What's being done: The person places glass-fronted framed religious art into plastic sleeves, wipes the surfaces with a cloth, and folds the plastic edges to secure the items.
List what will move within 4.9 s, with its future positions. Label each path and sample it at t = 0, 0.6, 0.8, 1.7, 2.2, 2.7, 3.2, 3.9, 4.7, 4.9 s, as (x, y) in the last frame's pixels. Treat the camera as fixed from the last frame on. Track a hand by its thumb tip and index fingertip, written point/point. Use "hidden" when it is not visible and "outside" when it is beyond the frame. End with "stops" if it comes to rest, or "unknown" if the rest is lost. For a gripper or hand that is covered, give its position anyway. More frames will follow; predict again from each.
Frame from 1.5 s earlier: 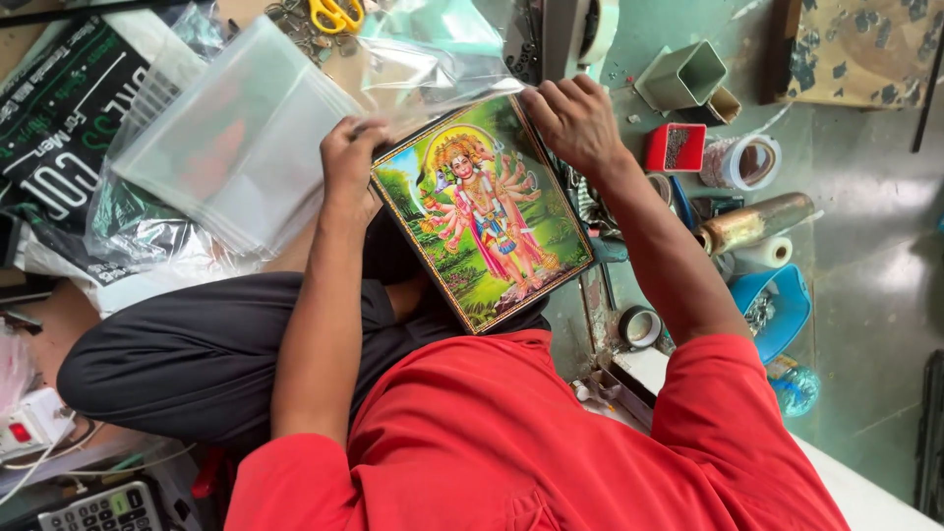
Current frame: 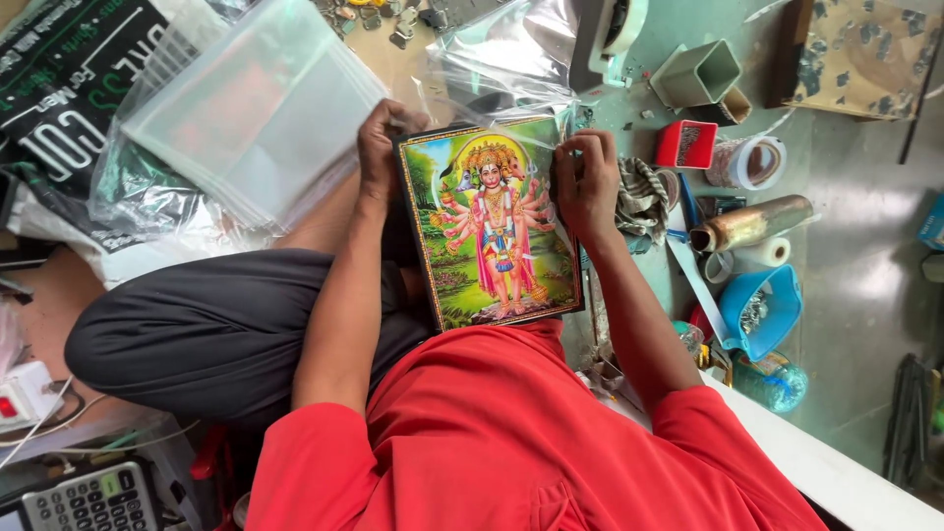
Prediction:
framed Hanuman picture: (493, 221) (492, 220) (491, 216) (493, 217) (493, 219) (488, 211) (483, 213) (484, 266) (476, 286) (467, 275)
clear plastic sleeve: (494, 71) (480, 84) (476, 88) (477, 102) (480, 99) (472, 117) (472, 109) (479, 182) (499, 161) (467, 176)
left hand: (425, 122)/(411, 123) (385, 150)/(384, 140) (385, 154)/(379, 149) (378, 170)/(374, 166) (390, 155)/(389, 146) (416, 209)/(410, 208) (415, 196)/(403, 199) (390, 231)/(416, 187) (476, 227)/(476, 211) (452, 219)/(455, 206)
right hand: (561, 150)/(567, 147) (557, 149)/(565, 144) (549, 146)/(561, 137) (554, 141)/(562, 137) (556, 144)/(562, 140) (568, 163)/(569, 159) (577, 178)/(579, 174) (617, 187)/(590, 183) (621, 255)/(596, 242) (605, 242)/(587, 235)

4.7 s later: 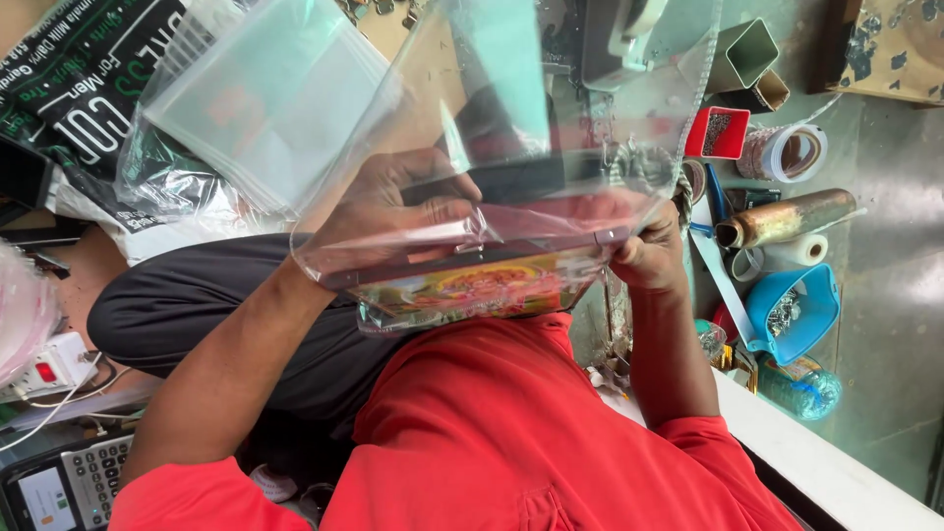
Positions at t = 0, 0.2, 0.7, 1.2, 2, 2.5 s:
framed Hanuman picture: (475, 280) (469, 269) (464, 225) (473, 226) (469, 113) (482, 76)
clear plastic sleeve: (501, 155) (472, 170) (460, 186) (466, 200) (467, 116) (477, 80)
left hand: (473, 221)/(476, 205) (455, 213)/(460, 199) (362, 218)/(365, 215) (401, 284)/(405, 289) (413, 201)/(410, 212) (410, 141)/(404, 164)
right hand: (625, 254)/(602, 240) (612, 240)/(595, 233) (560, 201)/(556, 206) (568, 256)/(561, 254) (582, 182)/(571, 183) (590, 180)/(590, 153)

